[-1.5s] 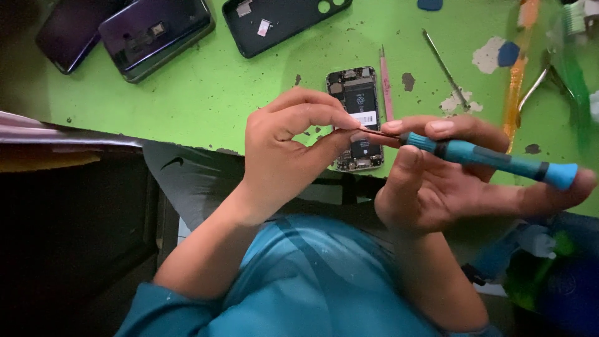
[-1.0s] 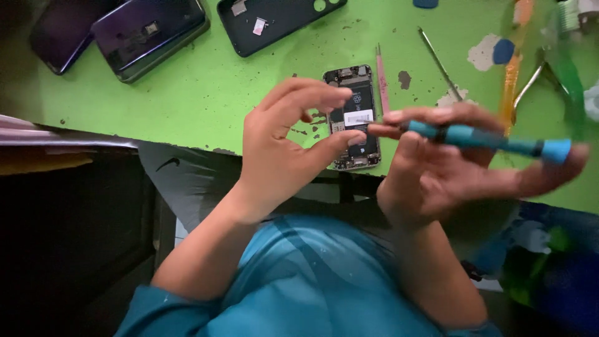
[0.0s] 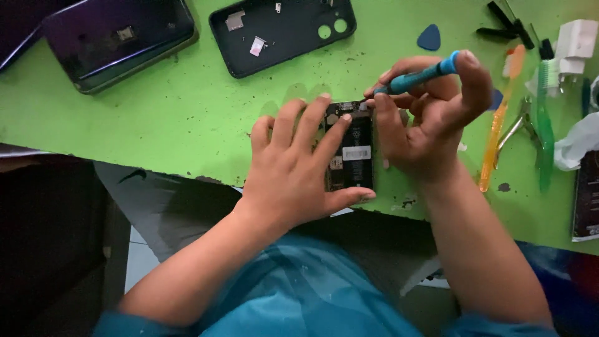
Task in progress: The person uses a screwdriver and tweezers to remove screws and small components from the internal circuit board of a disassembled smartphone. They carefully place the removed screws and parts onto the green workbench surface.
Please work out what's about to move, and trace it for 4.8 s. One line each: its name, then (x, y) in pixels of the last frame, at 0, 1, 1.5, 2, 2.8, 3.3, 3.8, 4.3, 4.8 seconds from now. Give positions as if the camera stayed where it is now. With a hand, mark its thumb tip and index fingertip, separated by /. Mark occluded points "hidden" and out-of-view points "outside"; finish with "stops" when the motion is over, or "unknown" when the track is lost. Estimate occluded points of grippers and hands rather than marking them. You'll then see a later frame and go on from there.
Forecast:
blue precision screwdriver: (412, 80) (381, 82) (369, 93) (379, 73) (552, 20) (505, 17) (504, 13) (494, 12) (477, 17)
left hand: (373, 195)/(343, 118) (370, 198)/(343, 120) (367, 203)/(339, 126) (367, 202)/(341, 127) (282, 90)/(256, 42) (299, 111)/(269, 39) (303, 117)/(268, 22) (302, 112)/(256, 26) (303, 117)/(259, 25)
right hand: (386, 90)/(452, 68) (380, 92)/(401, 66) (372, 95)/(406, 82) (374, 93)/(404, 60) (583, 15)/outside (506, 22)/(487, 1) (505, 19)/outside (492, 21)/(477, 10) (472, 25)/(459, 23)

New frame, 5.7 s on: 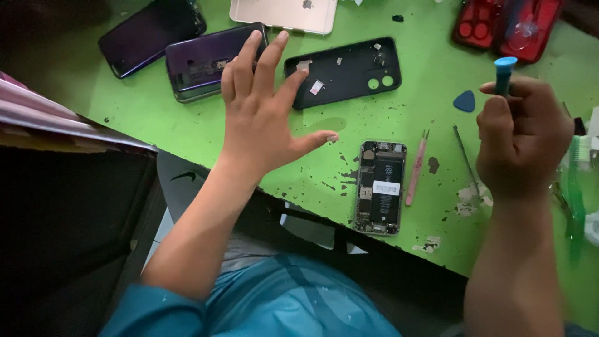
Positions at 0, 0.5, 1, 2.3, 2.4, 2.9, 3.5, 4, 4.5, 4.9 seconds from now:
blue precision screwdriver: (501, 89) (504, 88) (534, 85) (477, 130) (478, 129) (480, 126) (497, 111) (460, 127) (450, 131) (443, 135)
left hand: (342, 135)/(306, 74) (325, 114)/(310, 82) (364, 140)/(374, 139) (376, 135)/(387, 149) (376, 135)/(387, 149) (382, 139)/(390, 149) (371, 200)/(359, 171) (380, 252)/(372, 167) (380, 253)/(380, 163) (378, 253)/(380, 163)
right hand: (495, 94)/(485, 94) (499, 94)/(491, 90) (492, 95)/(568, 51) (413, 134)/(569, 129) (414, 130)/(567, 128) (418, 124)/(575, 118) (439, 117)/(584, 103) (421, 137)/(503, 117) (414, 142)/(477, 121) (412, 145)/(471, 129)

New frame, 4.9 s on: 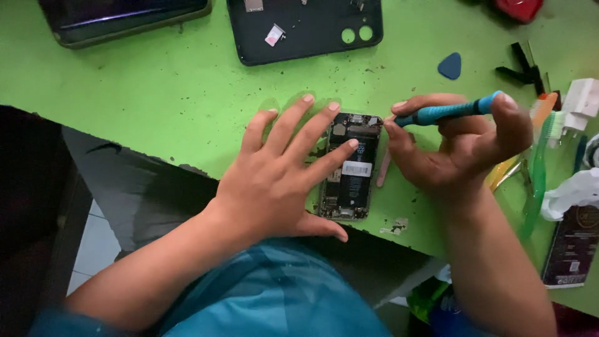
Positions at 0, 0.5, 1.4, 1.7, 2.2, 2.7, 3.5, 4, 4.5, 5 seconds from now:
blue precision screwdriver: (438, 113) (440, 118) (435, 122) (436, 123) (436, 125) (462, 115) (483, 120) (511, 135) (585, 161) (479, 204)
left hand: (348, 245)/(353, 141) (347, 244)/(353, 141) (350, 246)/(354, 141) (350, 246)/(354, 140) (349, 247)/(354, 140) (361, 214)/(348, 132) (386, 139)/(378, 130) (388, 146)/(378, 142) (394, 167)/(383, 159) (382, 171)/(375, 159)
right hand: (393, 120)/(483, 111) (400, 117)/(484, 119) (388, 121)/(475, 124) (390, 122)/(480, 121) (389, 124)/(475, 132) (398, 116)/(539, 118) (413, 120)/(590, 120) (425, 131)/outside (483, 146)/outside (426, 181)/(573, 234)

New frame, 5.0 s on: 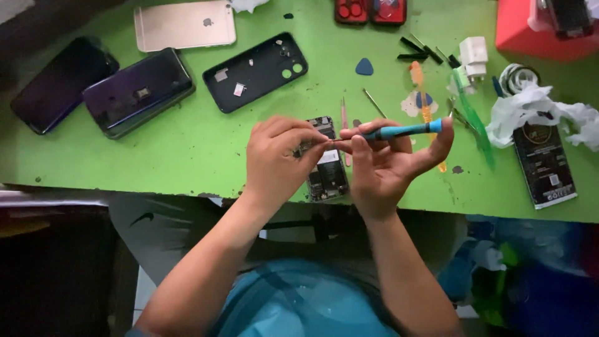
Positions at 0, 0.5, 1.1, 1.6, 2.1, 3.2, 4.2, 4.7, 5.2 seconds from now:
blue precision screwdriver: (389, 133) (384, 130) (380, 131) (373, 129) (361, 98) (343, 101) (319, 116) (320, 118) (325, 112)
left hand: (332, 144)/(324, 138) (330, 145)/(323, 136) (330, 142)/(323, 134) (335, 147)/(320, 124) (345, 193)/(324, 134) (338, 201)/(321, 131) (338, 206)/(322, 136) stops
right hand: (358, 136)/(440, 122) (354, 133)/(433, 118) (354, 132)/(422, 121) (350, 133)/(413, 123) (346, 106)/(388, 79) (334, 110)/(361, 85) (316, 106)/(368, 107) (315, 102)/(375, 130) (321, 118)/(337, 97)

